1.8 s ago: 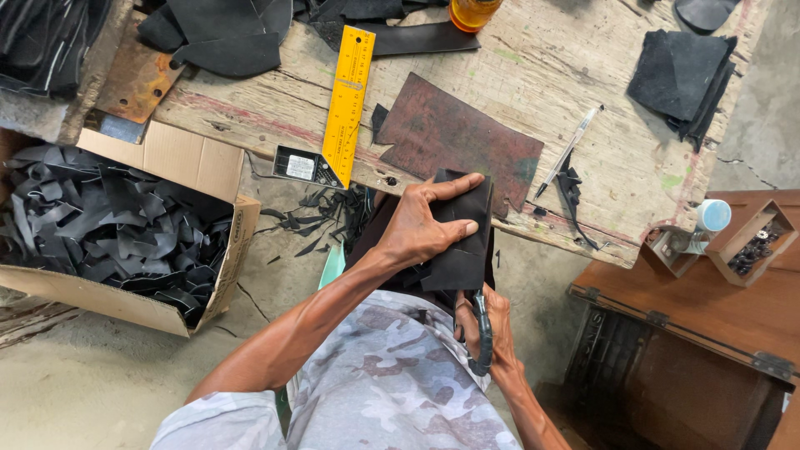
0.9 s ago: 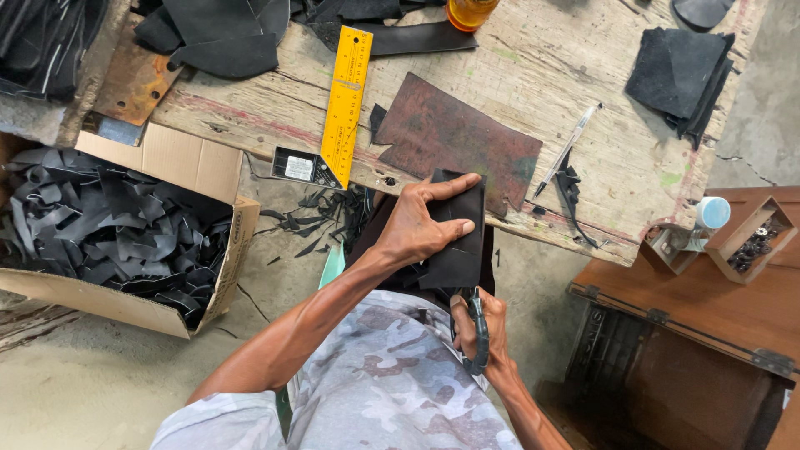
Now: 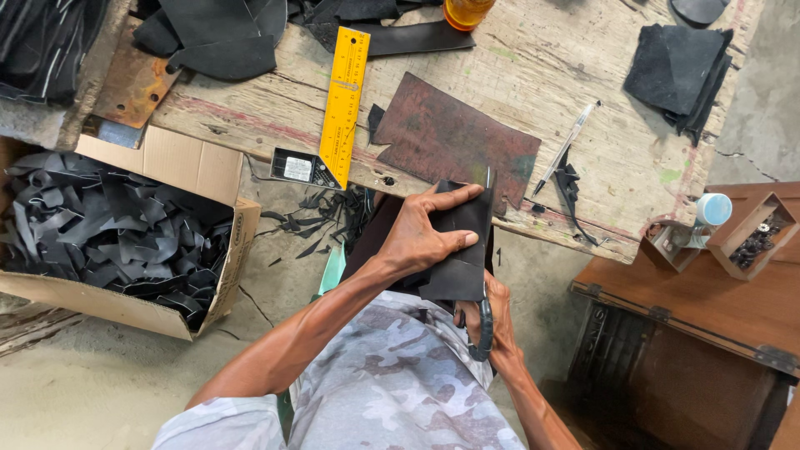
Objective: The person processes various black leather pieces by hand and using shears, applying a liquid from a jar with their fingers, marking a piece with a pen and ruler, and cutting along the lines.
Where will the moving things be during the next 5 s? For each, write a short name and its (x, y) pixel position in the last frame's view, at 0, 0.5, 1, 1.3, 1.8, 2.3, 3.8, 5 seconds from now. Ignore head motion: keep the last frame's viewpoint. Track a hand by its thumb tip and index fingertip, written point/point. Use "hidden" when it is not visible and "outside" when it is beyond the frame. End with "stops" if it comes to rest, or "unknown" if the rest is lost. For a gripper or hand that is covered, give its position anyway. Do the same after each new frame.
large black-handled shears: (485, 275) (484, 276) (490, 288) (478, 286) (533, 243) (510, 223) (479, 250) (466, 259)
black leather piece: (458, 243) (457, 242) (465, 250) (458, 246) (458, 184) (454, 204) (452, 187) (444, 150)
left hand: (472, 240)/(480, 188) (471, 241)/(480, 189) (477, 248)/(485, 195) (473, 233)/(466, 156) (440, 201)/(434, 178) (456, 230)/(449, 176) (474, 190)/(457, 185) (457, 189)/(453, 135)
right hand: (458, 292)/(459, 286) (455, 291)/(459, 296) (464, 299)/(465, 300) (455, 292)/(452, 311) (486, 276)/(482, 291) (473, 246)/(476, 250) (456, 267)/(453, 270) (433, 286)/(448, 275)

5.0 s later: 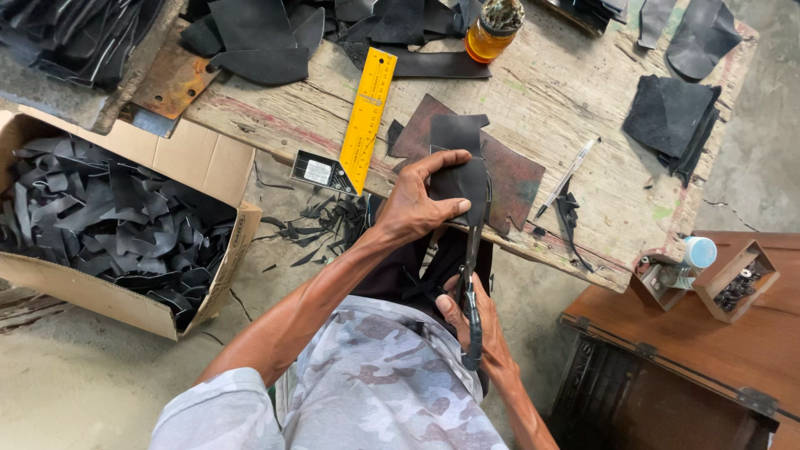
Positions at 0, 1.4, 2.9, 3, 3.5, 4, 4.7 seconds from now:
large black-handled shears: (470, 275) (478, 277) (473, 288) (476, 288) (481, 287) (481, 286) (485, 297)
black leather piece: (458, 170) (464, 173) (463, 182) (469, 190) (475, 202) (471, 203) (472, 223)
left hand: (468, 206)/(467, 157) (473, 210)/(474, 160) (471, 205)/(476, 160) (475, 215)/(481, 168) (479, 226)/(488, 168) (479, 225)/(484, 169) (481, 229)/(492, 184)
right hand: (438, 299)/(450, 290) (459, 299)/(461, 298) (454, 303)/(458, 320) (455, 298)/(461, 312) (464, 303)/(465, 304) (462, 300)/(463, 314) (456, 296)/(459, 303)

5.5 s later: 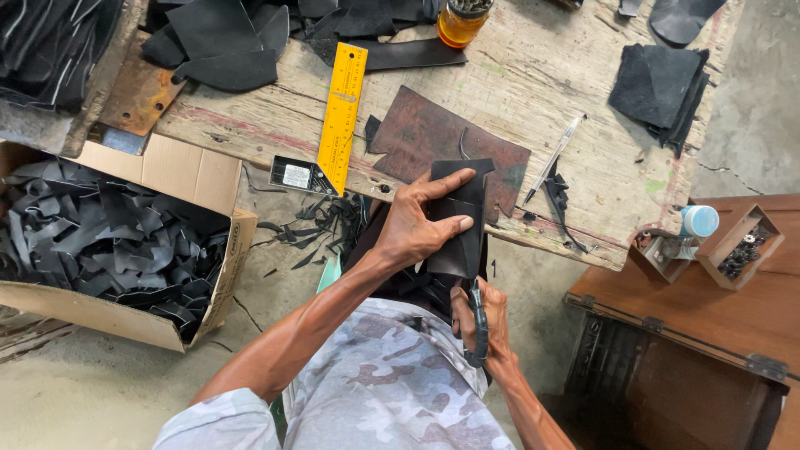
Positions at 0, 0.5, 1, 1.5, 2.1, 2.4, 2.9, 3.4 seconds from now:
large black-handled shears: (475, 283) (472, 288) (481, 272) (478, 273) (475, 274) (481, 274) (545, 220) (596, 199)
black leather piece: (456, 219) (455, 225) (460, 232) (456, 233) (455, 234) (463, 232) (445, 215) (457, 181)
left hand: (468, 224)/(472, 172) (466, 212)/(469, 176) (469, 226)/(477, 185) (467, 226)/(472, 185) (466, 226)/(474, 187) (475, 224)/(486, 181) (448, 197)/(426, 129) (459, 152)/(462, 141)
right hand: (455, 290)/(459, 303) (449, 293)/(452, 310) (452, 279)/(456, 285) (459, 288)/(456, 291) (451, 283)/(453, 299) (458, 279)/(464, 299) (525, 255)/(537, 267) (569, 221)/(607, 221)

